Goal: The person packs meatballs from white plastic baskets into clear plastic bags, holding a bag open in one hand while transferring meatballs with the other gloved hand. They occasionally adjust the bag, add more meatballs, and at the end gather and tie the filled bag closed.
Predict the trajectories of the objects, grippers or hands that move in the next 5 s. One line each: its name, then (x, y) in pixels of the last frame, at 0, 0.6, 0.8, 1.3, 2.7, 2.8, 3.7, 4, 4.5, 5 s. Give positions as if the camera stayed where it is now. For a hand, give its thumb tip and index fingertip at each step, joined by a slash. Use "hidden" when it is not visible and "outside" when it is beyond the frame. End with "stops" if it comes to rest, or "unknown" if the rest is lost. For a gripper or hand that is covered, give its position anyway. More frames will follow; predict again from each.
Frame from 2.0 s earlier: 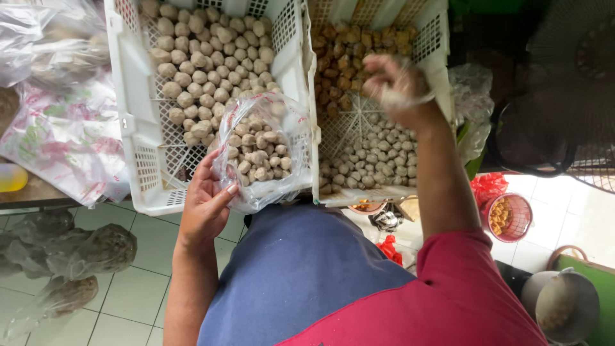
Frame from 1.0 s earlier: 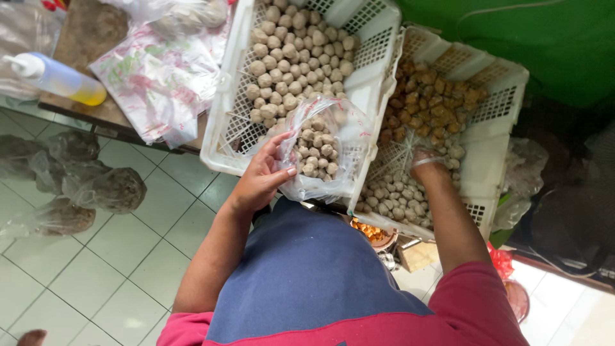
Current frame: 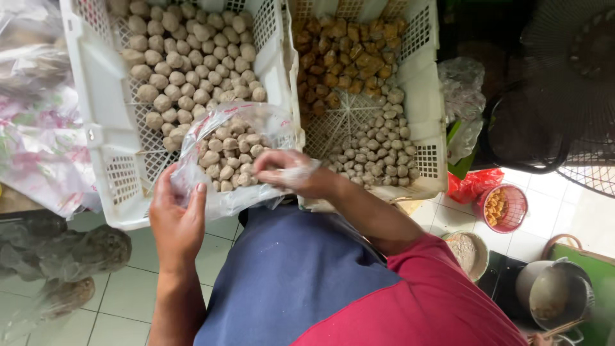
clear plastic bag of meatballs: (235, 156) (231, 146) (230, 142) (237, 149) (235, 146) (234, 143) stops
left hand: (202, 185)/(184, 166) (203, 184)/(161, 164) (191, 170)/(160, 149) (189, 178)/(192, 156) (194, 167)/(202, 149) (196, 166)/(204, 147) (192, 158)/(205, 144) stops
right hand: (262, 175)/(259, 176) (409, 132)/(409, 128) (403, 128)/(403, 124) (392, 94)/(385, 88) (368, 112)/(368, 110) (368, 108)/(368, 106) (355, 110)/(352, 102) (386, 106)/(384, 102) (388, 107)/(381, 95) (385, 109)/(381, 98)

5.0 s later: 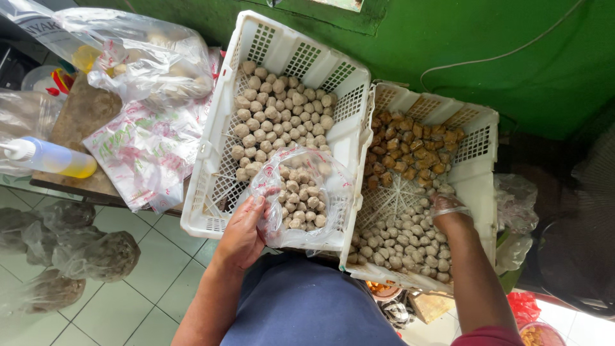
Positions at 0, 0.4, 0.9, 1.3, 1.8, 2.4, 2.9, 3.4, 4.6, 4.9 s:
left hand: (261, 200)/(276, 191) (261, 196)/(275, 189) (262, 199)/(275, 191) (261, 196)/(277, 186) (281, 205)/(281, 189) (274, 196)/(273, 184) (281, 211)/(276, 185) (276, 215)/(274, 197) (281, 209)/(277, 189) (280, 208)/(278, 188)
right hand: (434, 206)/(431, 196) (430, 205)/(426, 195) (426, 204)/(425, 198) (422, 196)/(421, 194) (378, 196)/(374, 183) (432, 222)/(432, 218) (389, 207)/(385, 182) (418, 209)/(416, 196) (419, 207)/(411, 198) (419, 203)/(417, 203)

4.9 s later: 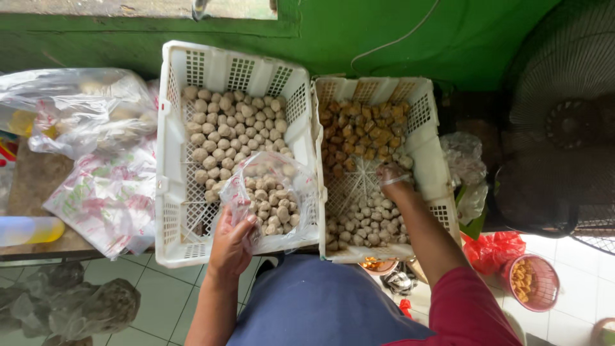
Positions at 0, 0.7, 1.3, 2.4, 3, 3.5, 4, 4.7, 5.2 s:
left hand: (252, 217)/(246, 198) (250, 220)/(244, 200) (250, 217)/(248, 197) (245, 211)/(245, 194) (244, 217)/(247, 205) (242, 216)/(245, 196) (241, 216)/(247, 198) (235, 220)/(240, 204) (229, 222)/(234, 210)
right hand: (385, 177)/(384, 178) (385, 168)/(378, 165) (322, 191)/(315, 175) (377, 174)/(373, 170) (363, 161)/(360, 151) (374, 186)/(368, 177) (360, 172)/(356, 163) (333, 195)/(327, 177) (381, 194)/(375, 190)

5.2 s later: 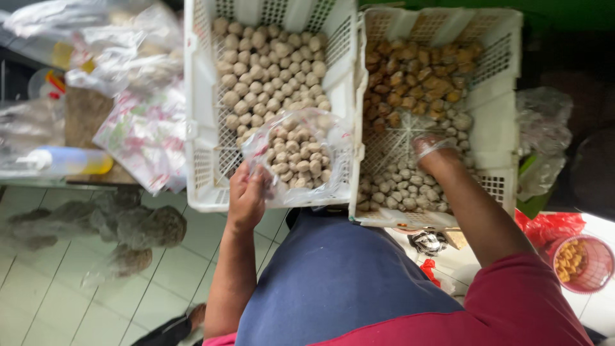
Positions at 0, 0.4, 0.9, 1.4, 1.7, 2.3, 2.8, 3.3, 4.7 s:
clear plastic bag of meatballs: (298, 156) (298, 153) (300, 152) (304, 156) (299, 155) (297, 154) (298, 152) (293, 148) (279, 70)
left hand: (260, 170)/(266, 158) (270, 164)/(275, 156) (270, 166)/(276, 149) (265, 168)/(273, 157) (262, 169)/(267, 150) (257, 165)/(264, 152) (263, 157)/(271, 147) (208, 104)/(228, 105) outside
right hand: (428, 153)/(421, 148) (418, 147)/(414, 137) (317, 143)/(317, 136) (435, 139)/(435, 139) (432, 133)/(433, 129) (423, 128)/(426, 113) (354, 140)/(356, 116) (352, 110)/(350, 114) unknown

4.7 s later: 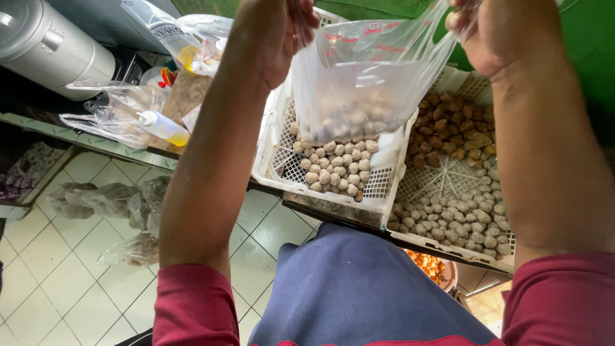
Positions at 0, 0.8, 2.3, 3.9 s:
clear plastic bag of meatballs: (360, 86) (350, 133) (346, 154) (335, 100)
left hand: outside/(301, 3) (319, 92)/(337, 97) (320, 165)/(320, 157) (270, 34)/(276, 37)

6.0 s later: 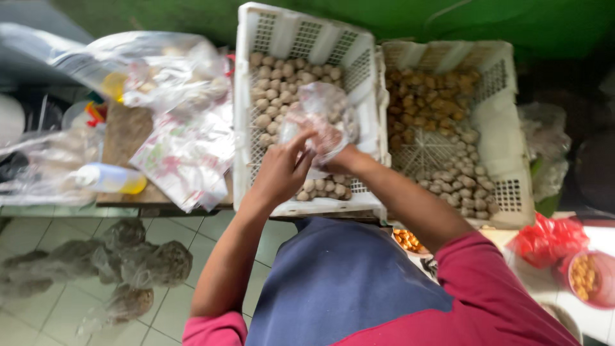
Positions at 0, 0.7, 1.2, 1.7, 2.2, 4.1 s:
clear plastic bag of meatballs: (320, 123) (304, 146) (334, 159) (345, 147) (299, 158) hidden
left hand: (312, 153)/(314, 134) (260, 145)/(274, 136) (287, 164)/(287, 158) (300, 166)/(303, 159) (312, 194)/(294, 162) (71, 261)/outside
right hand: (295, 154)/(287, 126) (339, 81)/(321, 85) (358, 112)/(350, 112) (382, 125)/(372, 120) (335, 174)/(316, 154) (113, 215)/(89, 152)

